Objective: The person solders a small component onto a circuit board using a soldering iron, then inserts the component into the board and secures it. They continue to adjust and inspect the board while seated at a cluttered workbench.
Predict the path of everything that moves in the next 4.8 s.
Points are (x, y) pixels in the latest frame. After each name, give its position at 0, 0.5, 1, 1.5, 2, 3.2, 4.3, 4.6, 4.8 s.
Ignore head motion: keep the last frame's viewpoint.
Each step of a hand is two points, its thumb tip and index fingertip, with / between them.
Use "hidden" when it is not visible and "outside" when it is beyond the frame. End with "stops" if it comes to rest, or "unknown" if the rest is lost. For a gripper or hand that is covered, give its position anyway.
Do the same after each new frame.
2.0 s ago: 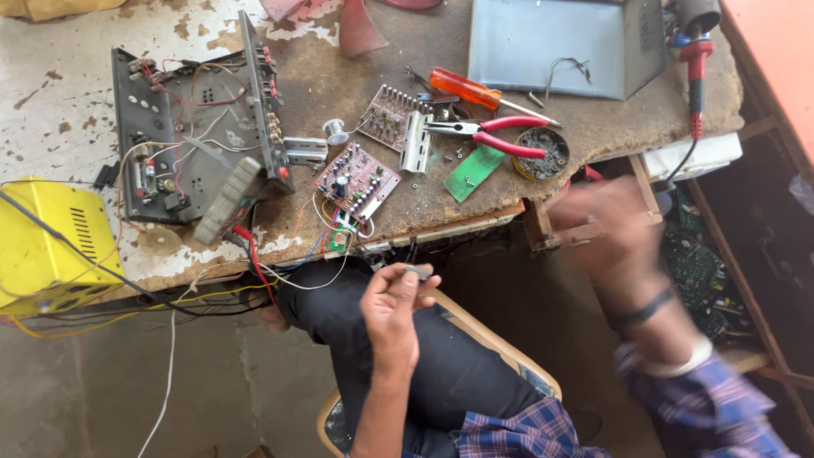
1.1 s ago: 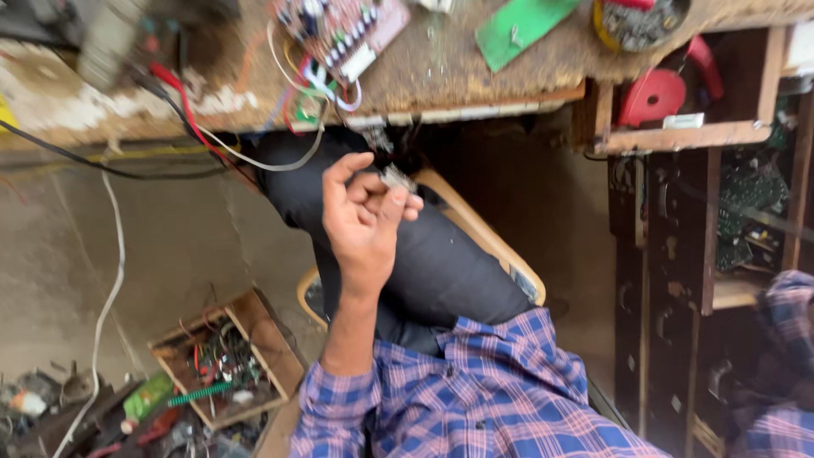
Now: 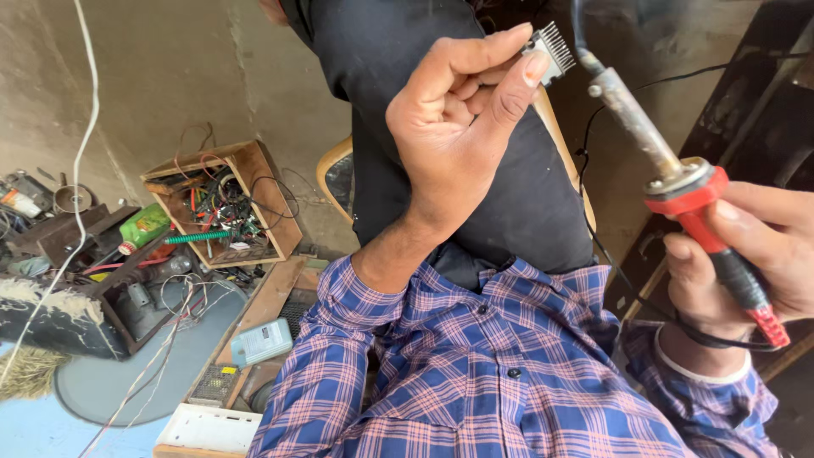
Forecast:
red and black soldering iron: (683, 188) (673, 197) (689, 202) (683, 192) (679, 202) (671, 197) (665, 199) (665, 200) (673, 198)
small multi-pin IC chip: (548, 53) (560, 55) (569, 54) (569, 47) (571, 53) (557, 49) stops
left hand: (532, 77)/(521, 55) (542, 84)/(530, 58) (548, 83)/(537, 57) (550, 76)/(537, 53) (551, 81)/(538, 57) (540, 76)/(527, 52) (538, 77)/(523, 56) (536, 76)/(523, 51) (541, 71)/(528, 52)
right hand: (686, 234)/(700, 201) (677, 219)/(687, 188) (687, 242)/(707, 218) (692, 243)/(734, 221) (683, 245)/(714, 224) (671, 235)/(720, 213) (656, 241)/(702, 221) (664, 238)/(708, 220) (666, 238)/(712, 218)

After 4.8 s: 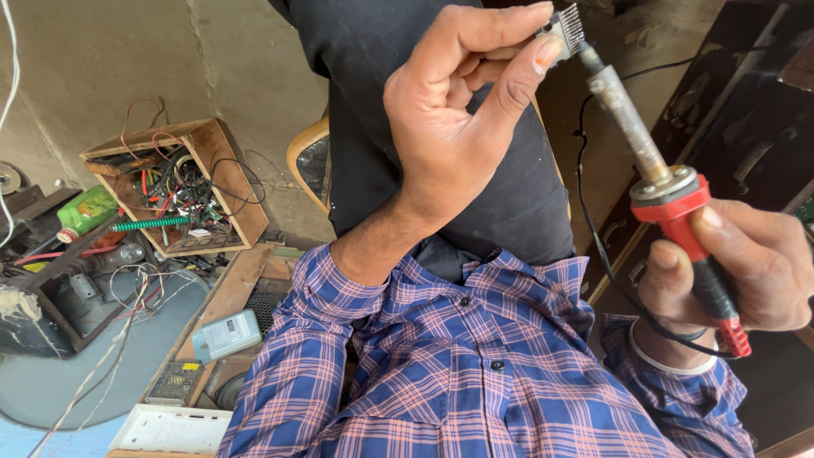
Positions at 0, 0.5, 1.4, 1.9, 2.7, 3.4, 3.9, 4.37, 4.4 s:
red and black soldering iron: (670, 197) (670, 196) (680, 202) (676, 196) (666, 195) (661, 186) (655, 187) stops
right hand: (656, 236)/(701, 216) (661, 237)/(703, 217) (682, 244)/(727, 216) (662, 238)/(708, 221) (664, 233)/(706, 214) (651, 228)/(700, 208) (645, 225)/(692, 206) stops

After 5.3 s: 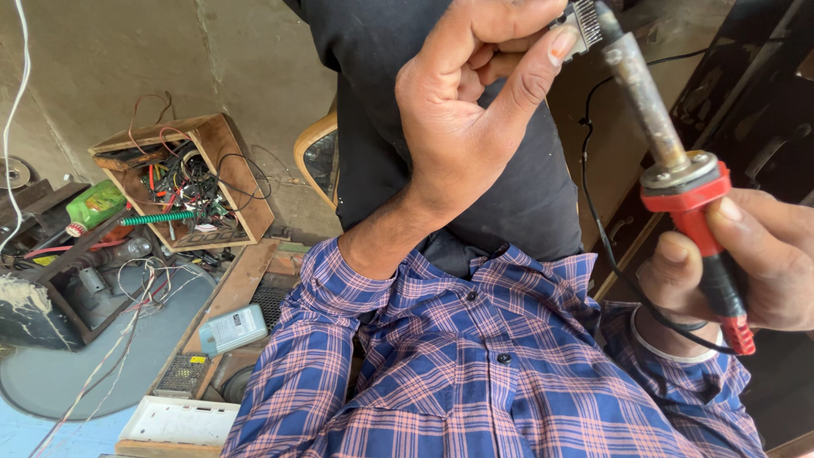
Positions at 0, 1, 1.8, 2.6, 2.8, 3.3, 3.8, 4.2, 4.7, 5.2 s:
red and black soldering iron: (684, 184) (678, 189) (682, 184) outside outside outside hidden hidden hidden hidden
small multi-pin IC chip: (579, 27) (588, 31) (585, 32) (579, 46) (624, 6) (604, 54) (597, 94) (650, 127) (689, 119) outside
left hand: (557, 53)/(544, 34) (563, 59)/(553, 37) (560, 60)/(551, 38) (562, 66)/(546, 36) (586, 47)/outside (592, 58)/(588, 20) (590, 93)/(585, 65) (641, 116)/(653, 52) outside outside
right hand: (675, 223)/(732, 194) (662, 225)/(716, 207) (666, 226)/(719, 201) (795, 165)/outside outside outside outside (641, 148)/(686, 145) (688, 119)/(725, 110) outside

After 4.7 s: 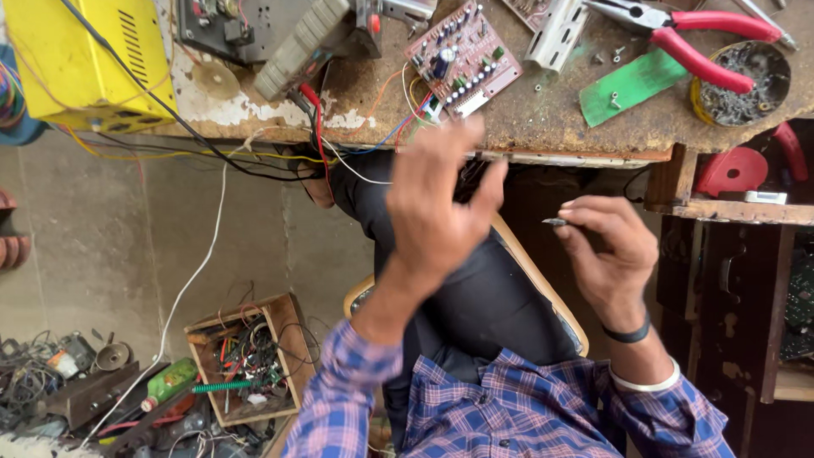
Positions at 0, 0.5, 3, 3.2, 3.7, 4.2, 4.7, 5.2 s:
small multi-pin IC chip: (556, 223) (601, 143) (558, 173) (535, 192) (530, 202) (542, 210) (546, 205) (551, 207)
brown circuit board with capacitors and wires: (464, 61) (481, 114) (526, 164) (525, 160) (526, 159) (528, 159) (532, 158) (537, 157)
left hand: (502, 167)/(473, 125) (483, 159)/(455, 75) (486, 183)/(487, 147) (473, 168)/(493, 146) (476, 157)/(491, 152) (473, 166)/(494, 152) (479, 167)/(497, 150) (478, 165)/(498, 143)
right hand: (558, 223)/(568, 214) (593, 160)/(612, 124) (577, 185)/(569, 174) (547, 199)/(541, 198) (540, 211)/(533, 207) (545, 227)/(540, 218) (561, 218)/(542, 222) (569, 225)/(550, 225)

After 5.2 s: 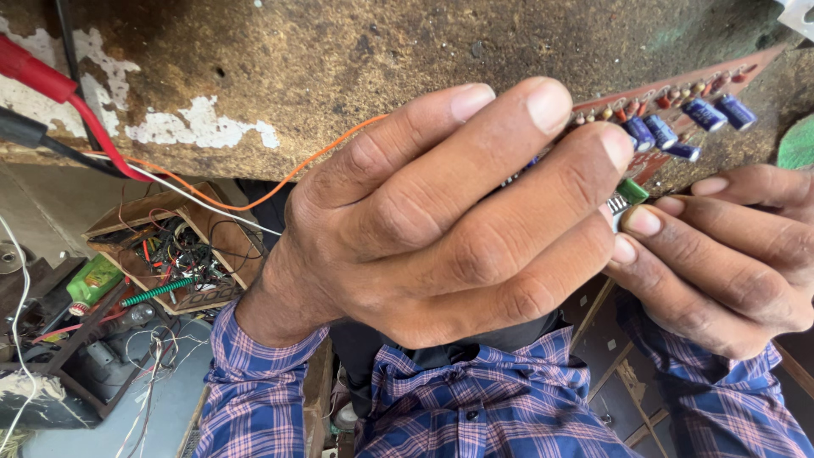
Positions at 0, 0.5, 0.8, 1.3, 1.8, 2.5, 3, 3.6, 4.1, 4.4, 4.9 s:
brown circuit board with capacitors and wires: (630, 137) (628, 142) (630, 144) (637, 142) (637, 141) (647, 140) (636, 144) (644, 150) (641, 147) (646, 140) (644, 121)
left hand: (518, 221)/(588, 190) (520, 216)/(587, 188) (516, 216)/(586, 191) (509, 209)/(569, 205) (516, 208)/(571, 199) (506, 204)/(566, 203) (516, 208)/(573, 209) (517, 209)/(569, 201) (559, 200)/(621, 182) (539, 195)/(597, 182) (528, 197)/(582, 192)
right hand: (641, 247)/(612, 255) (662, 233)/(608, 252) (661, 230)/(609, 254) (618, 259)/(608, 257) (624, 255)/(613, 262) (639, 274)/(639, 278) (616, 276)/(631, 269) (634, 276)/(636, 265) (634, 265)/(638, 269) (621, 271)/(635, 273) (614, 269)/(627, 270)

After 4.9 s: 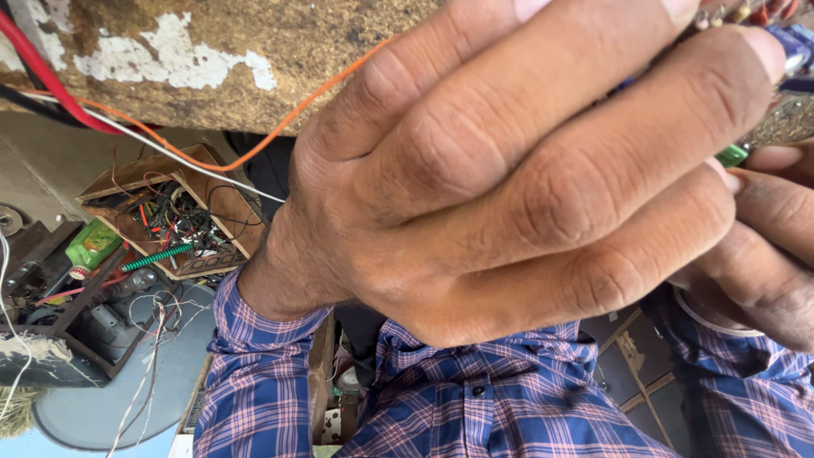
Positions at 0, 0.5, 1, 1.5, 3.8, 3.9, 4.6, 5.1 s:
small multi-pin IC chip: hidden hidden hidden hidden (645, 84) (632, 97) outside outside
brown circuit board with capacitors and wires: (778, 38) (781, 40) (723, 26) (634, 65) (576, 67) (624, 9) outside outside
left hand: (590, 153)/(667, 145) (593, 169)/(669, 149) (592, 167)/(677, 153) (649, 173)/(780, 155) (594, 154)/outside (611, 163)/outside (641, 47)/outside (634, 73)/outside
right hand: (647, 245)/(667, 247) (646, 241)/(664, 247) (646, 242)/(661, 247) (637, 238)/(653, 244) (631, 148)/(652, 139) (646, 117)/(679, 106) outside (642, 23)/outside

